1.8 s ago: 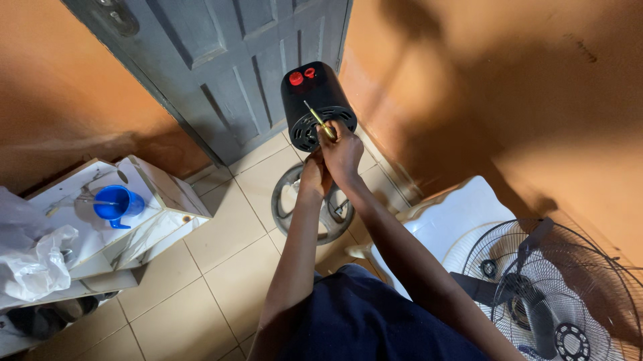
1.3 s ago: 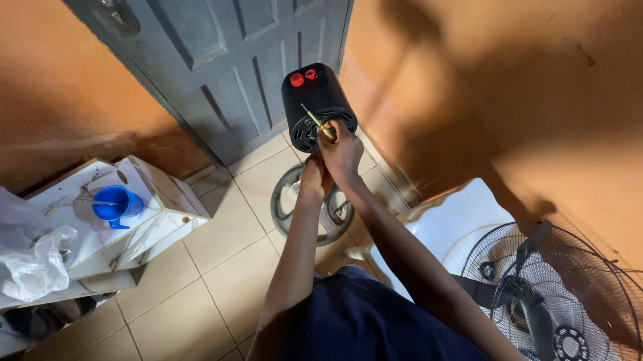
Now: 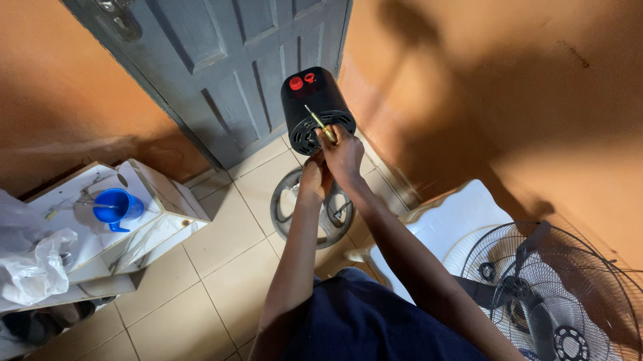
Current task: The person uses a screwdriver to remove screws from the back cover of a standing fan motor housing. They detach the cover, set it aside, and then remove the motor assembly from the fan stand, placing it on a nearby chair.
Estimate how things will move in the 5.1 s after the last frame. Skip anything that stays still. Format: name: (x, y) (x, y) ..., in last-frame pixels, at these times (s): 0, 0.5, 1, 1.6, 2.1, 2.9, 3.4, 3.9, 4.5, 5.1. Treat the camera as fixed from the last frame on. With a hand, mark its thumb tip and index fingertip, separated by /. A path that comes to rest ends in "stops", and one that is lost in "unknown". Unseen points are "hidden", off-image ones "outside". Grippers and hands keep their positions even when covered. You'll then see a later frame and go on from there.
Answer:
yellow-handled screwdriver: (323, 126) (324, 128) (349, 163) (337, 163) (336, 157) (327, 157) (328, 154) (328, 156) (330, 158) (334, 158)
left hand: (323, 150)/(330, 142) (323, 149)/(332, 143) (321, 142)/(332, 146) (316, 152)/(317, 160) (320, 145)/(329, 158) stops
right hand: (318, 130)/(328, 131) (325, 140)/(333, 129) (346, 164)/(344, 162) (340, 161)/(332, 172) (343, 158)/(334, 171) (332, 162)/(330, 164) (333, 159)/(336, 159) (334, 160)/(327, 157) (336, 162)/(330, 161) (335, 165)/(338, 155)

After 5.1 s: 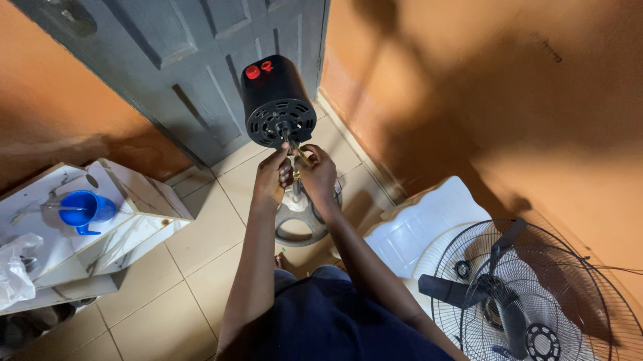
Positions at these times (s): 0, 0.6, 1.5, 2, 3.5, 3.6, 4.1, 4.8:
left hand: (284, 144)/(294, 155) (289, 143)/(297, 141) (290, 136)/(296, 135) (289, 136)/(296, 134) (283, 136)/(292, 134) stops
right hand: (302, 161)/(306, 151) (308, 155)/(314, 150) (313, 153)/(312, 152) (306, 158)/(312, 150) (305, 156)/(314, 149) (307, 161)/(312, 150) (306, 159)/(313, 156) (319, 158)/(320, 157)

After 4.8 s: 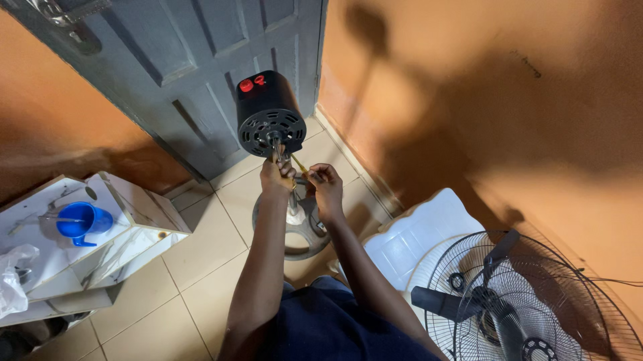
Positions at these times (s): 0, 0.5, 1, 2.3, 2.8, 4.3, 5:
right hand: (310, 170)/(311, 169) (308, 172)/(308, 169) (309, 169)/(309, 168) (299, 172)/(302, 164) (297, 174)/(298, 164) (299, 179)/(296, 166) (299, 176)/(301, 160)

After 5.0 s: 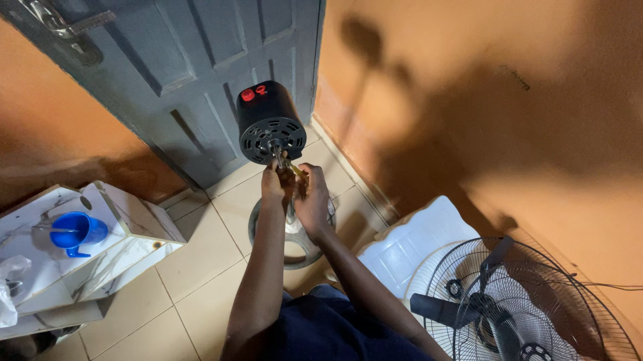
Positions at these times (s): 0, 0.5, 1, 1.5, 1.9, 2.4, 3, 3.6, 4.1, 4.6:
yellow-handled screwdriver: (297, 171) (297, 170) (299, 174) (306, 193) (285, 179) (285, 172) (281, 168) stops
left hand: (275, 157)/(284, 154) (278, 156)/(285, 156) (275, 154)/(285, 154) (261, 179)/(276, 177) (261, 171)/(270, 171) (278, 162)/(273, 169) (275, 159)/(272, 161) (278, 159)/(274, 166) (278, 160)/(274, 170) (275, 161)/(272, 177)
right hand: (299, 184)/(301, 168) (300, 171)/(306, 157) (302, 186)/(300, 169) (318, 199)/(317, 193) (295, 182)/(284, 181) (294, 176)/(287, 176) (288, 177)/(281, 175) (288, 177)/(281, 175) (289, 175)/(281, 176) (282, 173)/(274, 175)

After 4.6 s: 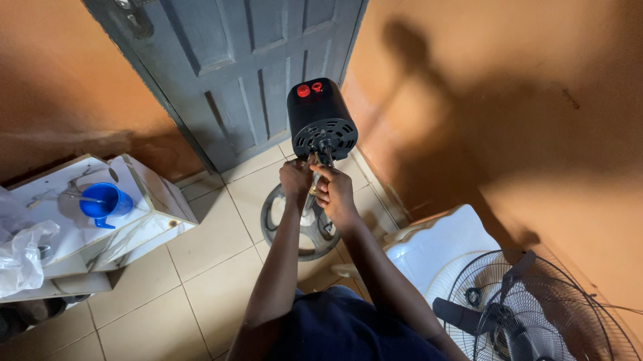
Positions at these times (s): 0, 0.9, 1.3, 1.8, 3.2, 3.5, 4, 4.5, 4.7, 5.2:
left hand: (313, 155)/(306, 170) (317, 152)/(308, 157) (315, 153)/(309, 160) (316, 153)/(308, 161) (315, 152)/(309, 156) (317, 153)/(311, 160) (315, 153)/(310, 156) (309, 158)/(317, 165) (306, 156)/(316, 154) (303, 154)/(313, 148)
right hand: (322, 168)/(313, 169) (334, 172)/(339, 173) (338, 176)/(336, 176) (322, 175)/(329, 174) (321, 172)/(325, 166) (328, 174)/(335, 167) (328, 173)/(327, 165) (334, 165)/(338, 160) (336, 172)/(337, 161) (333, 175)/(329, 160)

